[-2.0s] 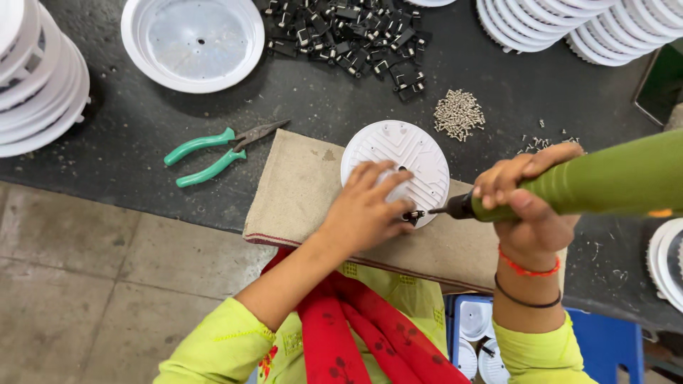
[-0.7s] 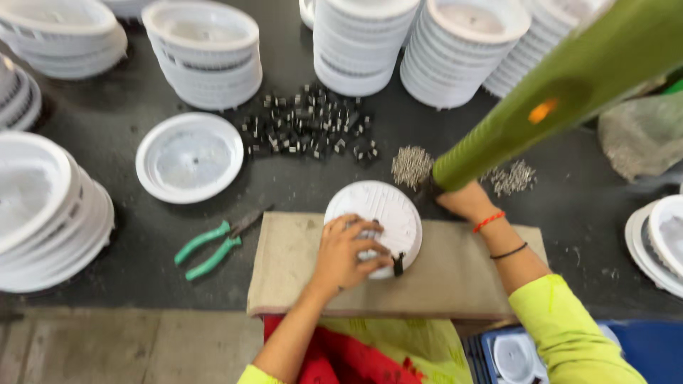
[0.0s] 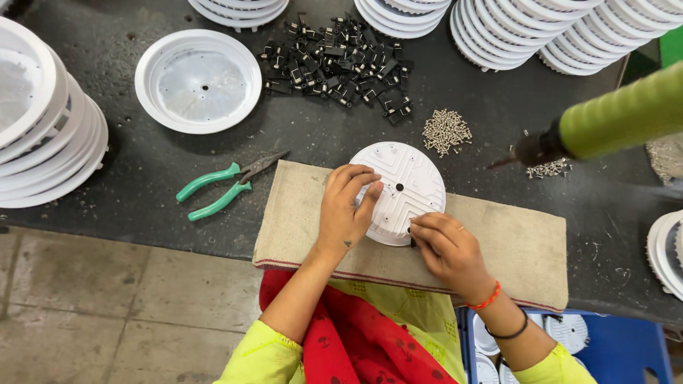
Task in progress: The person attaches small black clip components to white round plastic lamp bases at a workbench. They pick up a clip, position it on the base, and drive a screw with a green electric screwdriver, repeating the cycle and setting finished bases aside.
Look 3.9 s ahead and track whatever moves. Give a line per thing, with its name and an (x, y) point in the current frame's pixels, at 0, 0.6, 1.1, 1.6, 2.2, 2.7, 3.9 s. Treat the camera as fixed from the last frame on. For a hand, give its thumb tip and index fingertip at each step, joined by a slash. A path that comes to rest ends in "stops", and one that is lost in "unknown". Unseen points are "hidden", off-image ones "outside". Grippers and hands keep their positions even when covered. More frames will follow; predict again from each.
green electric screwdriver: (608, 123) (631, 180) (569, 218) (560, 230) (574, 232) (551, 220) (625, 192)
white round plastic lamp base: (396, 192) (392, 193) (391, 190) (389, 191) (389, 187) (385, 187) (404, 227)
black spring clip: (412, 234) (416, 231) (418, 228) (418, 229) (415, 228) (412, 229) (361, 178)
left hand: (379, 187)/(377, 178) (415, 237)/(403, 190) (421, 242)/(406, 187) (421, 242)/(408, 187) (418, 242)/(406, 186) (417, 240)/(405, 187) (378, 183)/(369, 169)
right hand: (416, 236)/(415, 226) (589, 239)/(628, 232) (491, 212)/(516, 198) (480, 218)/(502, 207) (453, 220)/(477, 205) (443, 217)/(464, 205) (522, 206)/(533, 193)

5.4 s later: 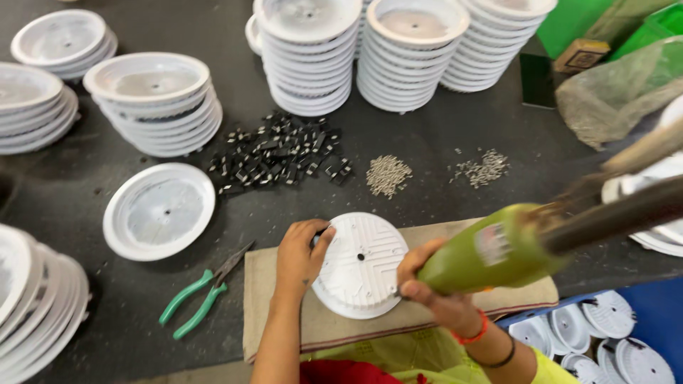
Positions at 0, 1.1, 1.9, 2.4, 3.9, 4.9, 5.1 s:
green electric screwdriver: (493, 251) (519, 235) (528, 234) (554, 166) (492, 44) stops
white round plastic lamp base: (359, 263) (365, 261) (366, 260) (366, 250) stops
black spring clip: (318, 234) (323, 234) (326, 231) (333, 216) stops
left hand: (332, 231)/(327, 226) (337, 226)/(331, 223) (338, 229)/(331, 224) (349, 182)/(347, 184) (291, 198)/(294, 190) outside/(457, 376) outside
right hand: (407, 287)/(418, 260) (420, 273)/(430, 248) (417, 270)/(428, 249) (468, 261)/(466, 226) (462, 258)/(451, 254) (537, 249)/(521, 254) (500, 240)/(490, 245)

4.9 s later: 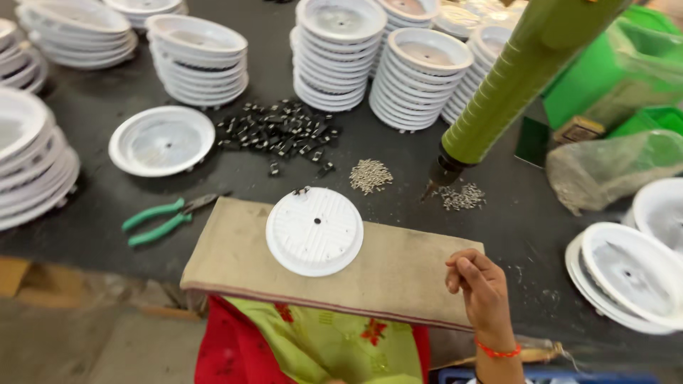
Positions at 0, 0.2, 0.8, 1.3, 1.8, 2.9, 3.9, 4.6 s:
white round plastic lamp base: (315, 229) (315, 229) (315, 229) (315, 229) (315, 229) (295, 229) stops
left hand: outside/(362, 379) outside/(315, 383) (270, 316)/(247, 307) outside/(268, 370) (269, 304)/(279, 302) (272, 220)/(268, 200) (260, 176)/(249, 159) (199, 181)/(198, 174)
right hand: (466, 260)/(452, 264) (437, 247)/(428, 251) (408, 247)/(409, 252) (396, 242)/(400, 248) (386, 245)/(393, 247) (315, 229)/(320, 228) (501, 24)/(490, 34) (319, 255)/(328, 236)

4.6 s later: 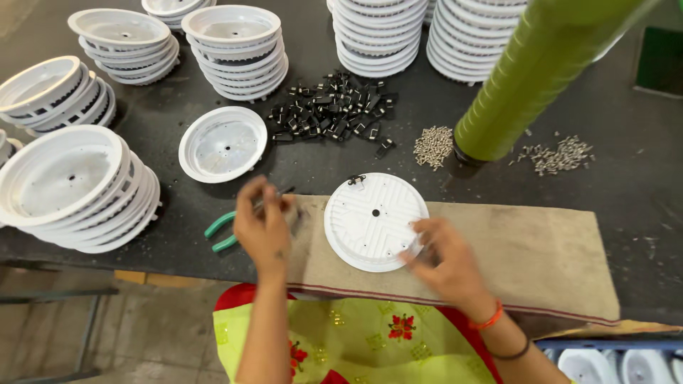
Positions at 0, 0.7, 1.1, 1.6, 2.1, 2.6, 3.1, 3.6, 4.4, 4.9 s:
black spring clip: (267, 203) (333, 257) (348, 271) (366, 278) (379, 284) (385, 261) (384, 262) (384, 264) (387, 267) (380, 261)
left hand: (275, 186)/(272, 178) (333, 275)/(326, 259) (355, 294)/(344, 270) (364, 297)/(364, 283) (371, 293)/(371, 282) (375, 267)/(373, 257) (371, 272)/(371, 260) (371, 272)/(370, 263) (371, 271)/(368, 269) (366, 271)/(365, 263)
right hand: (410, 250)/(417, 229) (373, 271)/(368, 257) (362, 289)/(352, 260) (379, 296)/(373, 273) (384, 294)/(379, 274) (400, 268)/(397, 257) (402, 267)/(398, 258) (402, 270)/(397, 259) (409, 276)/(403, 270) (397, 268)/(395, 256)

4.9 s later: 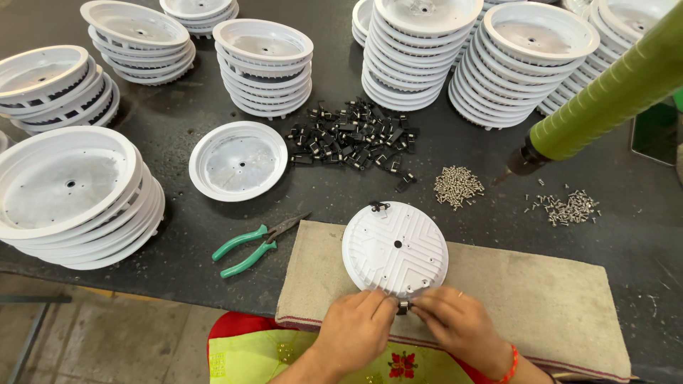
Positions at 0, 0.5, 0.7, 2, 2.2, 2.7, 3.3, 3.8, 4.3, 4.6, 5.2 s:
black spring clip: (403, 306) (405, 312) (404, 313) (430, 313) (423, 303) (420, 307) (421, 303) (417, 295) (420, 295) (422, 294) (426, 287)
left hand: (390, 316)/(390, 309) (392, 315)/(392, 313) (391, 315)/(392, 319) (435, 311)/(425, 315) (427, 293)/(412, 288) (420, 283)/(417, 271) (424, 279)/(427, 273) (420, 295)/(411, 293) stops
right hand: (419, 314)/(418, 302) (420, 318)/(417, 312) (419, 318)/(416, 319) (441, 319)/(436, 326) (426, 314)/(441, 318) (415, 312)/(433, 303) (419, 323)/(416, 302) (485, 208)/(478, 199) (473, 209)/(469, 204) (469, 208)/(468, 203) (441, 287)/(433, 279)

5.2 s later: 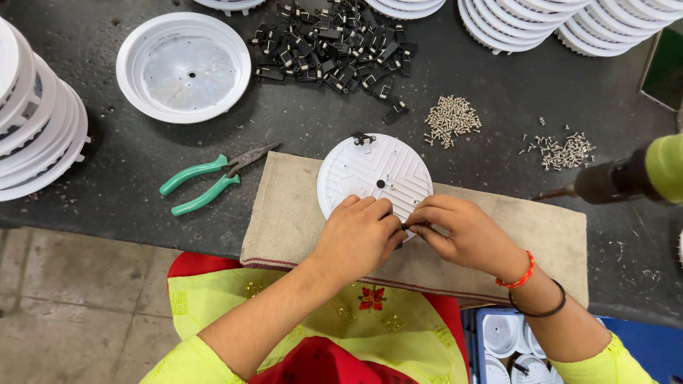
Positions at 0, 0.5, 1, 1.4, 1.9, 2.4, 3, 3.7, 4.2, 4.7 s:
green electric screwdriver: (635, 176) (625, 133) (578, 199) (571, 211) (566, 224) (558, 221) (547, 215) (662, 201) (659, 201) (650, 201)
left hand: (402, 237)/(389, 232) (404, 233)/(390, 231) (406, 232)/(392, 231) (406, 232)/(391, 232) (405, 232)/(392, 230) (404, 233)/(393, 229) (401, 231)/(394, 230) (429, 133)/(430, 137) (432, 139)/(435, 143) (394, 190)/(402, 183)
right hand: (420, 231)/(413, 222) (620, 116)/(613, 115) (517, 181)/(544, 167) (519, 196)/(545, 180) (534, 209)/(556, 188) (519, 207)/(539, 188) (480, 201)/(507, 179) (632, 206)/(649, 193) (606, 208)/(624, 196) (568, 216)/(594, 200)

